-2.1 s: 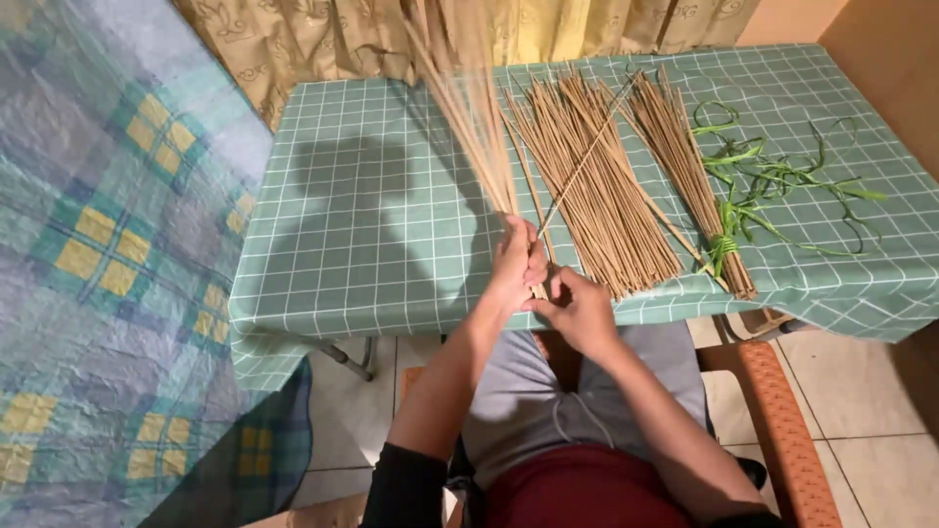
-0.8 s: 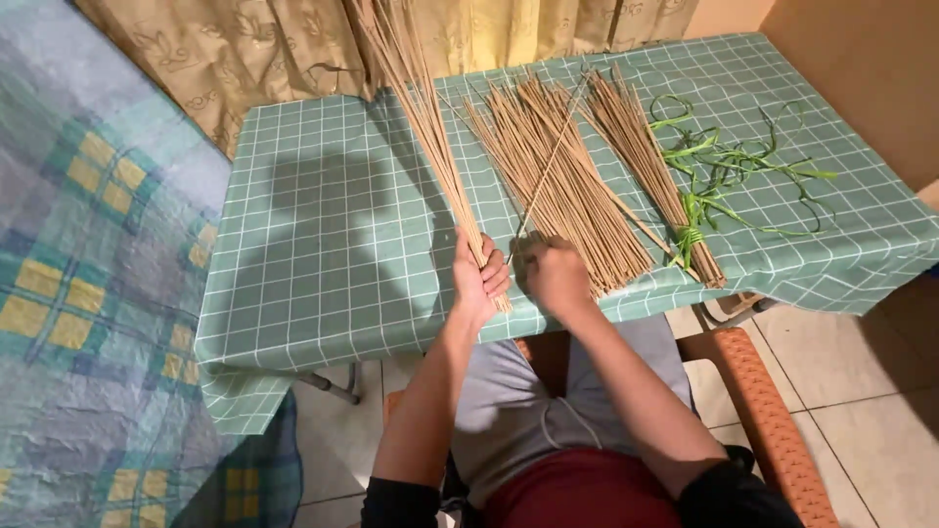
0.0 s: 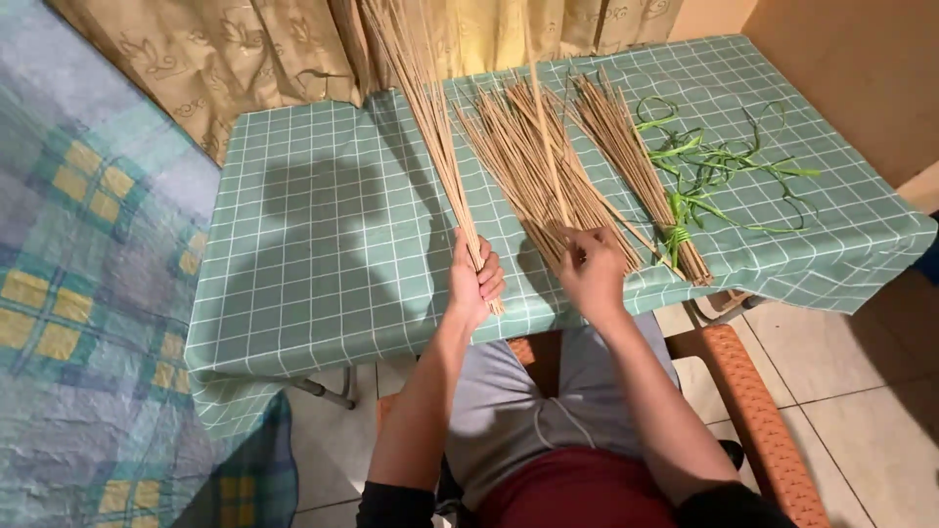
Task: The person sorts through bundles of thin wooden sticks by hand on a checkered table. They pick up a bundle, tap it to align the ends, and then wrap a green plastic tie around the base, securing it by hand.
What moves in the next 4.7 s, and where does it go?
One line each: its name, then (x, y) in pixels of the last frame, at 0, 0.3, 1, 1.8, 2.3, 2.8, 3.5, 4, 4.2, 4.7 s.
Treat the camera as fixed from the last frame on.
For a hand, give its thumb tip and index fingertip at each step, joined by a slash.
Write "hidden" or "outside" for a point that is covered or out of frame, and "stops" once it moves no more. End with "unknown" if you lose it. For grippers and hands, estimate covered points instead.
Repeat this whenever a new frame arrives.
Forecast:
bundle of thin wooden sticks: (439, 147) (441, 150) (432, 156) (429, 206) (553, 125) (549, 127) (511, 133) (472, 147) (453, 141) (467, 154)
thin wooden stick: (544, 135) (544, 131) (465, 215) hidden hidden hidden hidden hidden hidden hidden
left hand: (457, 225)/(485, 254) (457, 226)/(487, 252) (491, 227)/(504, 251) (513, 233)/(514, 261) (578, 300)/(579, 314) (551, 265)/(577, 278) (516, 238)/(529, 266) (485, 227)/(504, 258) (479, 225)/(497, 256) (497, 228)/(513, 251)
right hand: (571, 247)/(564, 231) (580, 245)/(565, 232) (511, 293)/(498, 278) (519, 279)/(517, 262) (524, 181)/(571, 129) (535, 139)/(520, 127) (577, 223)/(583, 216) (583, 251)/(591, 248) (600, 248)/(598, 246) (558, 283)/(550, 278)

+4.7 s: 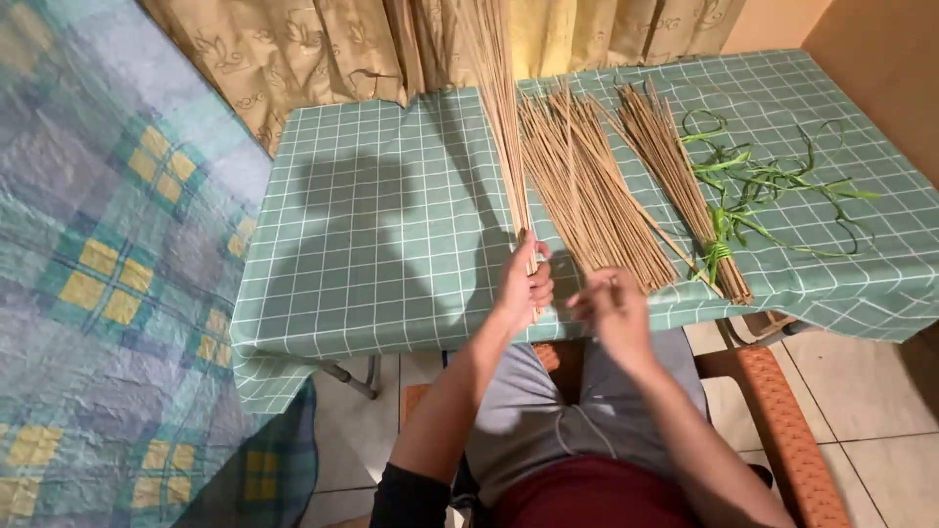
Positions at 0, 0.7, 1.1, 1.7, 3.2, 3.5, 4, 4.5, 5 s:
bundle of thin wooden sticks: (508, 154) (500, 164) (495, 163) (514, 170) (516, 165) (519, 165) (522, 165) (502, 165) (504, 174)
thin wooden stick: (558, 220) (488, 203) hidden hidden hidden hidden hidden hidden hidden
thin wooden stick: hidden hidden hidden hidden (635, 177) (541, 203) (509, 189) hidden hidden
left hand: (532, 229)/(546, 252) (539, 236)/(545, 259) (505, 230)/(538, 259) (518, 232)/(545, 255) (518, 235)/(545, 262) (545, 236)/(550, 263) (561, 244)/(552, 269) (547, 240)/(544, 267) (538, 240)/(533, 261)
right hand: (589, 287)/(581, 282) (550, 314)/(551, 316) (544, 333)/(552, 318) (546, 329)/(552, 316) (662, 260)/(657, 257) (567, 295)/(568, 295) (546, 309)/(549, 300) (549, 310)/(547, 306) (616, 289)/(628, 284)

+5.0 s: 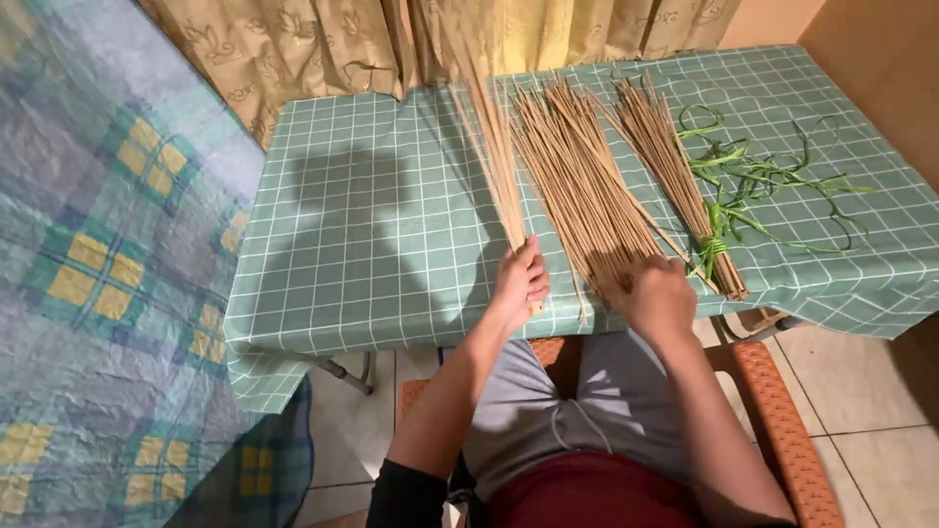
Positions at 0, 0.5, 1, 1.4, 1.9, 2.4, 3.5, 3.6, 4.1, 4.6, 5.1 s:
bundle of thin wooden sticks: (500, 169) (500, 171) (504, 170) (506, 167) (510, 166) (515, 164) (522, 161) (520, 166) (522, 166) (517, 165) (515, 160)
thin wooden stick: hidden hidden (544, 207) (501, 201) hidden hidden hidden hidden hidden hidden hidden
left hand: (534, 236)/(529, 257) (536, 235)/(534, 253) (536, 230)/(539, 253) (535, 230)/(541, 262) (509, 229)/(540, 255) (515, 231)/(536, 258) (546, 239)/(543, 264) (548, 240)/(549, 268) (526, 229)/(542, 256) (523, 228)/(538, 254) (549, 236)/(541, 253)
right hand: (612, 285)/(623, 280) (646, 254)/(649, 257) (562, 291)/(567, 291) (549, 305)/(548, 304) (546, 298)/(544, 288) (624, 278)/(633, 281) (553, 312)/(552, 317) (561, 305)/(559, 314) (613, 291)/(626, 292) (641, 251)/(641, 278) (582, 284)/(582, 301)

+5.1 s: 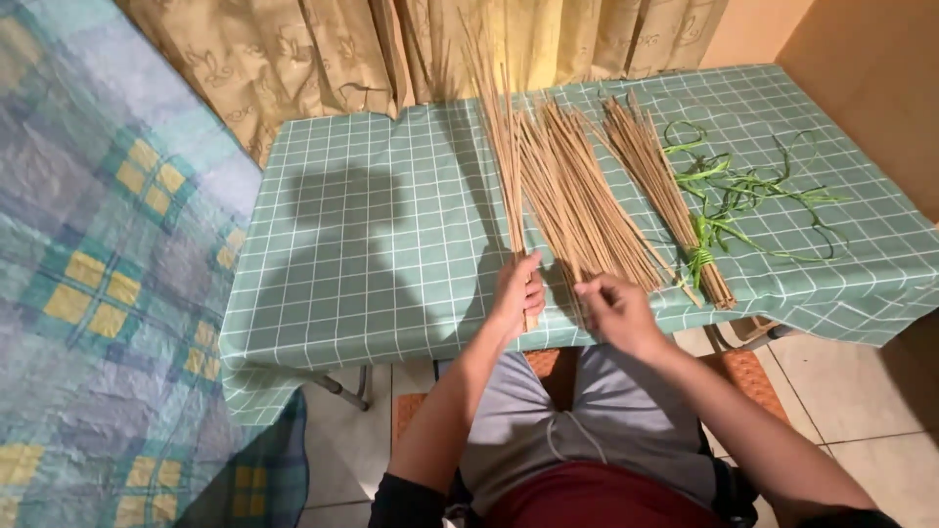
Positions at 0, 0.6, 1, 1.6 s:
thin wooden stick: (558, 205) (529, 195) hidden hidden
left hand: (542, 250)/(534, 266) (552, 276)/(546, 279) (547, 258)/(531, 268) (546, 256)/(528, 272)
right hand: (575, 296)/(576, 313) (547, 321)/(555, 334) (633, 286)/(637, 293) (673, 256)/(677, 255)

